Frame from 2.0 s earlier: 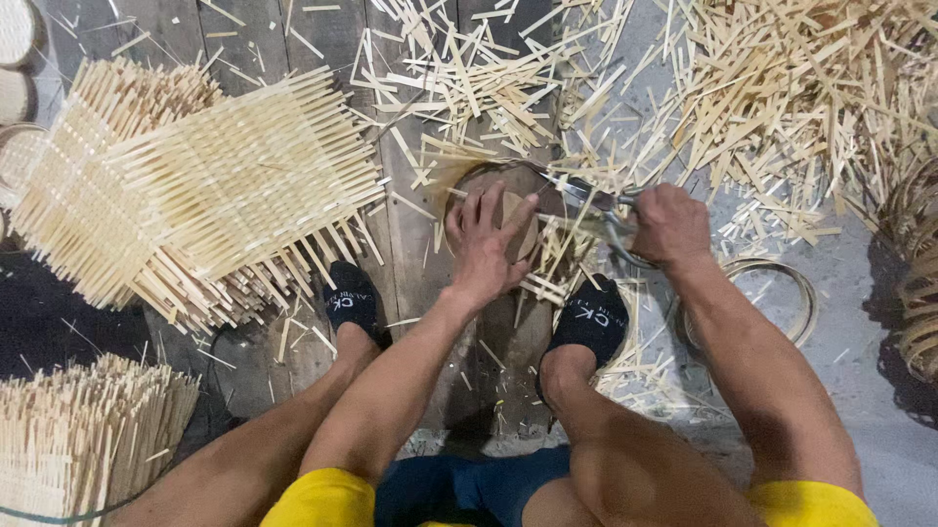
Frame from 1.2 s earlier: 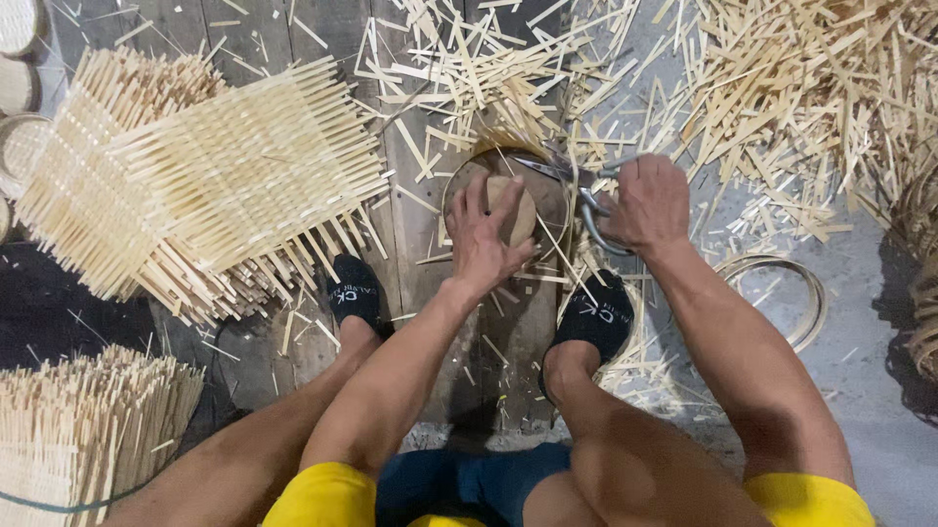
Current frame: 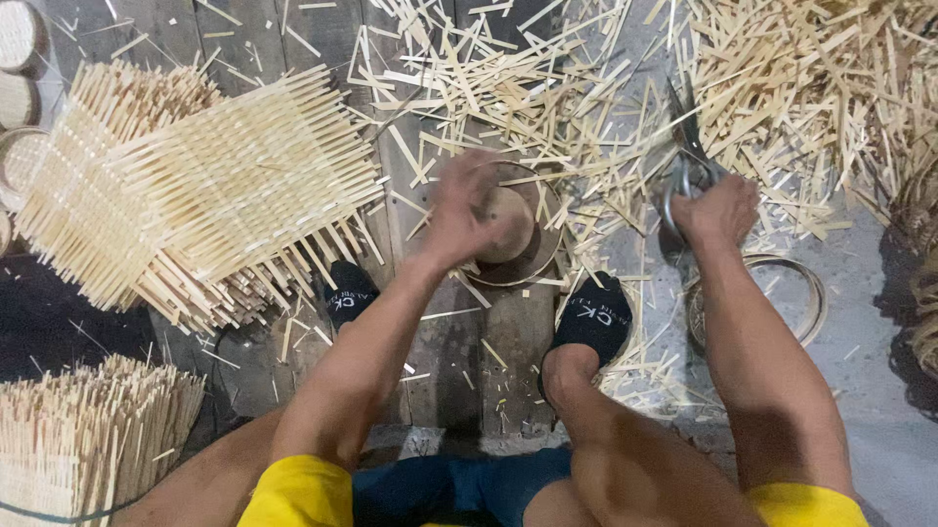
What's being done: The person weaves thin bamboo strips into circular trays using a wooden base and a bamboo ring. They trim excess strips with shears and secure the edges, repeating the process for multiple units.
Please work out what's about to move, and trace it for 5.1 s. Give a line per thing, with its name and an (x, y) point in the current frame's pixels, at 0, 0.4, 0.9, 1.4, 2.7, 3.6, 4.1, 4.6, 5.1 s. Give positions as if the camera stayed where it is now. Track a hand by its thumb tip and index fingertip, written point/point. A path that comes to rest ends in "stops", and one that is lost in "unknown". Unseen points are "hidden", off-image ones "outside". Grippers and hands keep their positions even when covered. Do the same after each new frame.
round wooden base: (503, 222) (503, 222) (510, 230) (510, 227) (548, 238) (550, 254) (611, 265) (543, 244) (489, 221)
round woven bamboo tray: (503, 224) (514, 238) (508, 232) (510, 230) (542, 226) (517, 225) outside outside outside
left hand: (510, 219)/(490, 159) (542, 178)/(527, 166) (461, 176)/(455, 188) (462, 200)/(459, 202) (523, 236)/(517, 203) (487, 199)/(490, 217) outside/(338, 1) (513, 215)/(506, 220) (343, 227)/(308, 163)
right hand: (662, 194)/(719, 195) (564, 220)/(570, 217) (557, 252)/(564, 262) (562, 246)/(565, 255) (516, 282)/(563, 234) (587, 257)/(578, 227) (657, 269)/(630, 243) (595, 230)/(563, 218) (544, 227)/(537, 218)

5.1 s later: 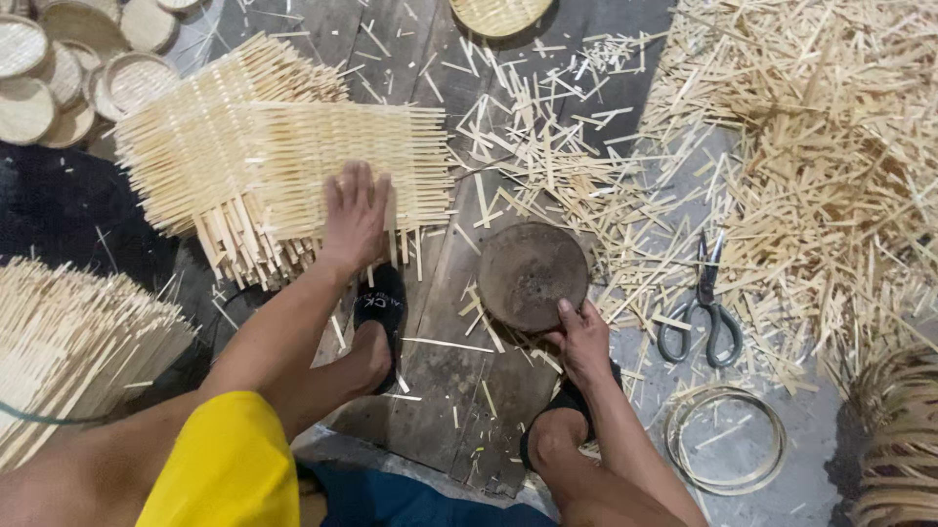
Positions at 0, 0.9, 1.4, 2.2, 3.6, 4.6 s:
woven bamboo mat: (346, 171) (446, 169) (539, 271) (541, 271) (529, 266) (535, 277)
thin bamboo ring: hidden hidden hidden hidden (716, 435) (543, 430)
left hand: (388, 240)/(387, 176) (461, 243)/(469, 226) (511, 299)/(494, 250) (514, 313)/(544, 286) (487, 334)/(525, 284) (532, 240)/(523, 320)
right hand: (566, 302)/(560, 293) (624, 308)/(597, 299) (579, 311)/(589, 289) (581, 314)/(591, 297) (665, 438)/(671, 435) (508, 334)/(533, 315)

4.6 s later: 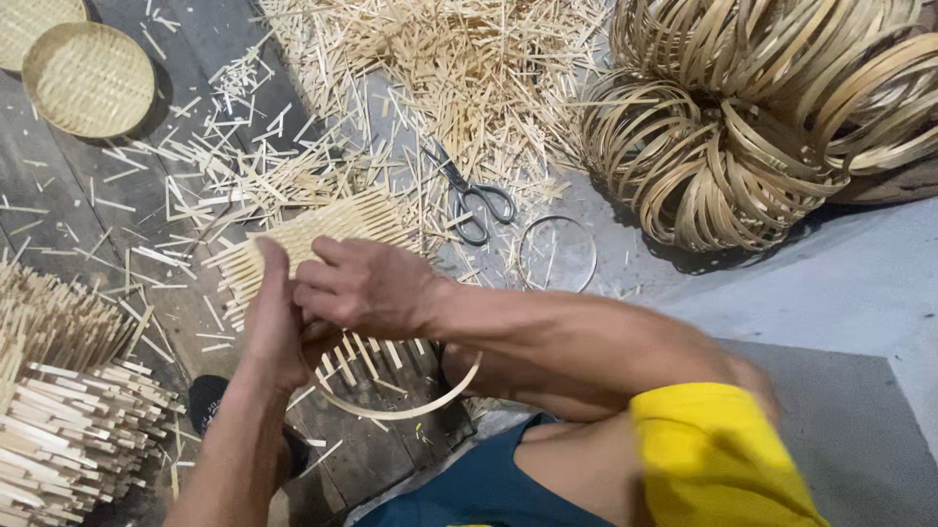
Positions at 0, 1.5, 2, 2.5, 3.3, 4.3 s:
thin bamboo ring: (396, 356) (341, 258) (348, 275) (350, 270) (357, 276) (350, 270)
left hand: (256, 241)/(308, 299) (275, 266)/(274, 265) (294, 293)/(287, 291) (294, 287)/(286, 283) (301, 294)/(292, 291) (327, 231)/(321, 219)
right hand: (306, 318)/(310, 289) (395, 234)/(400, 224) (391, 245)/(393, 235) (392, 240)/(396, 233) (397, 246)/(401, 239) (355, 344)/(334, 292)

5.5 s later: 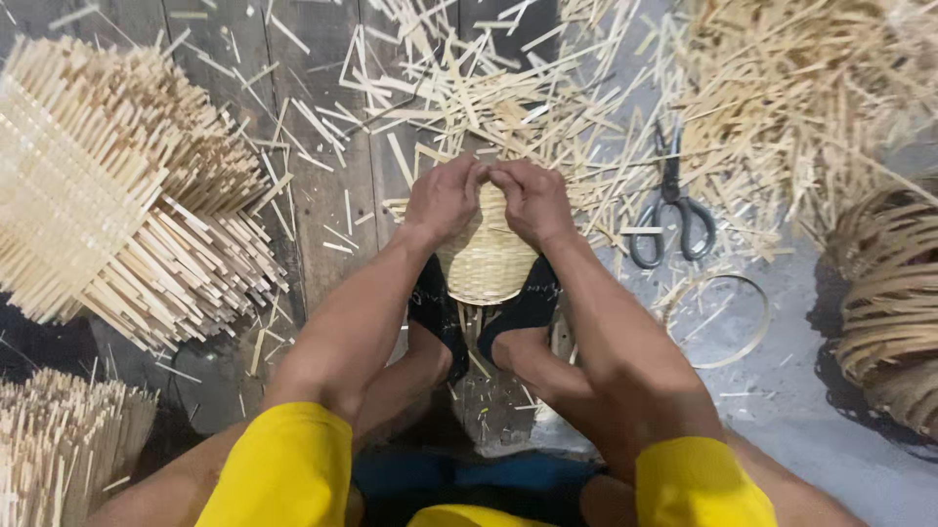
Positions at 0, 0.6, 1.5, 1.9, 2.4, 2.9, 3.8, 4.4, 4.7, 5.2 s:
large metal shears: (670, 195) (670, 195) (670, 195) (670, 195) (670, 195) (670, 195) (670, 195) (670, 195) (668, 195) (652, 253)
round wooden base: hidden hidden hidden hidden hidden hidden hidden (482, 224) (486, 250) (491, 221)
woven bamboo mat: (488, 242) (486, 243) (483, 243) (486, 246) (485, 243) (487, 230) (488, 232) (480, 210) (486, 242) (490, 214)
left hand: (481, 165)/(475, 172) (482, 166)/(473, 170) (442, 183)/(436, 195) (435, 196)/(430, 196) (429, 192)/(428, 195) (464, 157)/(457, 168) (506, 191)/(488, 164) (488, 302)/(505, 278) (518, 276)/(507, 208) (524, 258)/(520, 191)
right hand: (500, 173)/(497, 167) (517, 168)/(533, 180) (446, 171)/(481, 174) (443, 193)/(451, 181) (429, 184)/(446, 187) (501, 164)/(502, 167) (663, 158)/(670, 147) (641, 255)/(671, 238) (637, 244)/(684, 227) (631, 274)/(628, 257)

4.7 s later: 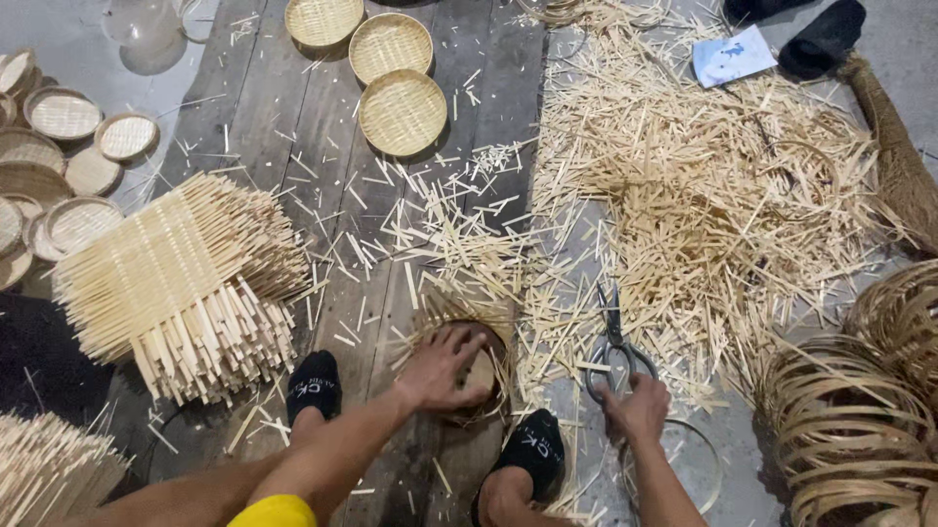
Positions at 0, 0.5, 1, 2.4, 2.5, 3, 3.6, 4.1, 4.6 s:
large metal shears: (616, 341) (607, 392) (567, 411) (541, 343) (544, 345) (546, 340) (550, 346) (550, 347) (539, 346)
round wooden base: (465, 366) (472, 341) (466, 346) (482, 345) (478, 346) stops
woven bamboo mat: (465, 356) (471, 332) (466, 337) (482, 335) (477, 337) (478, 347) stops
left hand: (489, 394)/(486, 333) (496, 377)/(497, 319) (503, 372)/(462, 314) (481, 375)/(502, 321) (471, 383)/(498, 324) (486, 395)/(505, 338) (483, 388)/(507, 348) (495, 371)/(491, 317) (500, 359)/(475, 309)
right hand: (595, 384)/(635, 374) (592, 413)/(590, 399) (555, 429)/(579, 413) (541, 360)/(573, 349) (556, 360)/(569, 353) (562, 363)/(574, 357) (558, 371)/(577, 347) (553, 368)/(580, 349) (541, 368)/(574, 360)

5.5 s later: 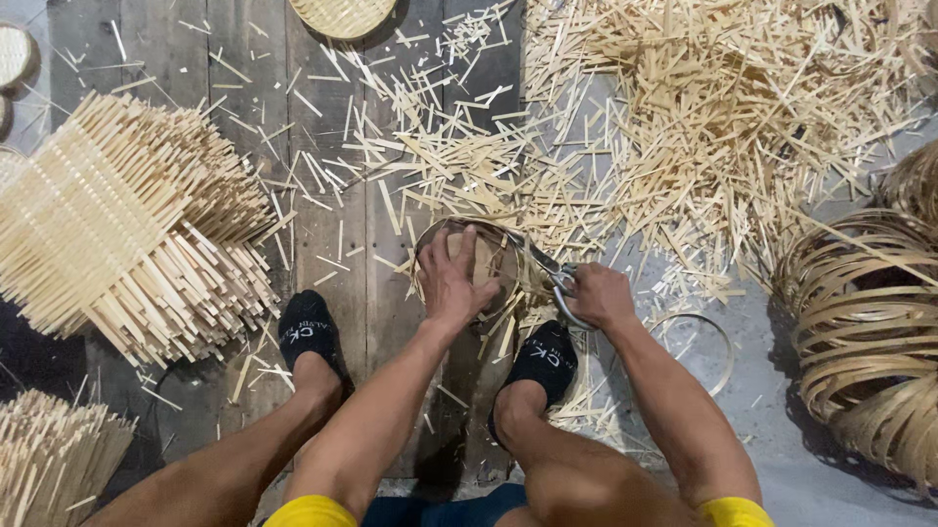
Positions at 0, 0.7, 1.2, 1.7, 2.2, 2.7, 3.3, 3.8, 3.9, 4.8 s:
large metal shears: (557, 272) (549, 278) (557, 273) (598, 306) (550, 271) (552, 271) (553, 270) (543, 259) (546, 263) (541, 256)
left hand: (494, 288)/(472, 228) (498, 290)/(480, 231) (497, 293)/(482, 231) (502, 285)/(456, 233) (492, 302)/(467, 236) (495, 307)/(489, 239) (506, 297)/(478, 234) (493, 314)/(496, 245) (494, 314)/(493, 247) (476, 326)/(497, 264)
right hand: (557, 288)/(580, 286) (548, 299)/(573, 278) (561, 293)/(583, 283) (597, 323)/(610, 316) (557, 291)/(579, 291) (571, 276)/(587, 264) (560, 283)/(580, 268) (564, 280)/(581, 264) (568, 279)/(581, 270) (554, 275)/(570, 258)

